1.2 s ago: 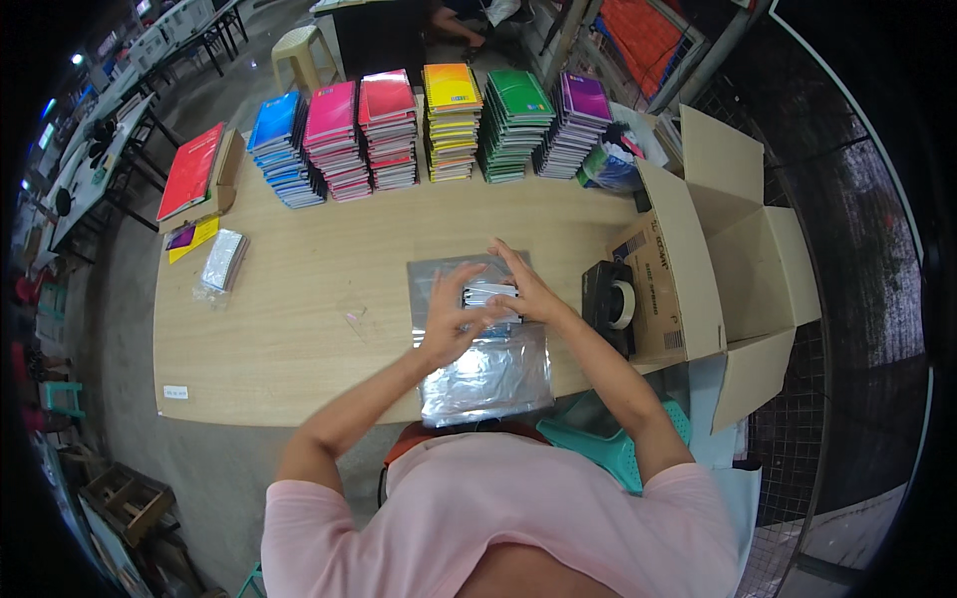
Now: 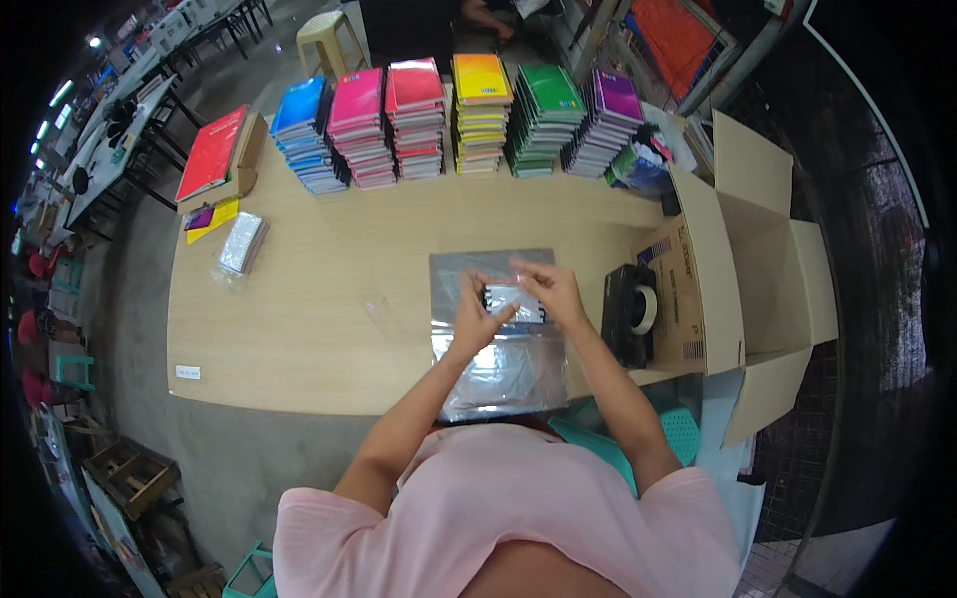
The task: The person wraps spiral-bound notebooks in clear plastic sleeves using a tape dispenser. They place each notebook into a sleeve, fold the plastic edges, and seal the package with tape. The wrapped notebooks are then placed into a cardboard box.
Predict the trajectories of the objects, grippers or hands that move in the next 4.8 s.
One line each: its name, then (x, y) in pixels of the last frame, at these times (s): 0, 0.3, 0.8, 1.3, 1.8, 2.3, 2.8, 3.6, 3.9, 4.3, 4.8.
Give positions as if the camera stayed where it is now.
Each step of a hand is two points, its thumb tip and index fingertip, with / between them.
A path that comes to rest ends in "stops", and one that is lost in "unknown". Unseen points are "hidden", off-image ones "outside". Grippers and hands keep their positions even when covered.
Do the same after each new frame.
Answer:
plastic-wrapped bundle of spiral notebooks with purple cover: (513, 305) (511, 299) (519, 293) (520, 297) (524, 299) (521, 303) (522, 302) (519, 318) (525, 314) (779, 444) (710, 335)
left hand: (517, 309)/(492, 278) (514, 300)/(503, 275) (513, 294)/(516, 286) (516, 296)/(516, 292) (516, 302)/(519, 302) (522, 312)/(518, 286) (518, 325)/(536, 295) (506, 340)/(499, 281) (513, 342)/(508, 293) (527, 377)/(522, 317) (480, 383)/(486, 332)
right hand: (518, 279)/(513, 270) (518, 283)/(514, 277) (560, 314)/(566, 285) (637, 344)/(632, 351) (578, 375)/(570, 381) (537, 304)/(541, 316) (529, 323)/(537, 345) (535, 338)/(546, 302) (513, 343)/(542, 301) (736, 424)/(796, 380) (718, 322)/(714, 329)

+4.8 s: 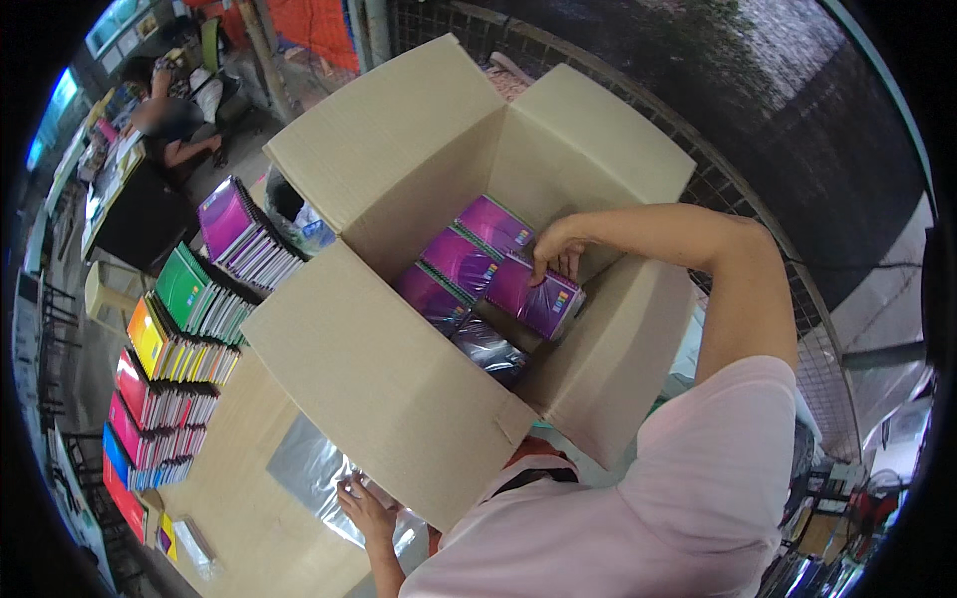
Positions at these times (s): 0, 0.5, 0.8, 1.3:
left hand: (394, 504)/(355, 476) (404, 507)/(359, 476) (354, 492)/(312, 479) (119, 448)/(115, 461)
right hand: (526, 284)/(536, 281) (538, 307)/(546, 280) (351, 296)/(369, 227) (317, 578)/(296, 552)

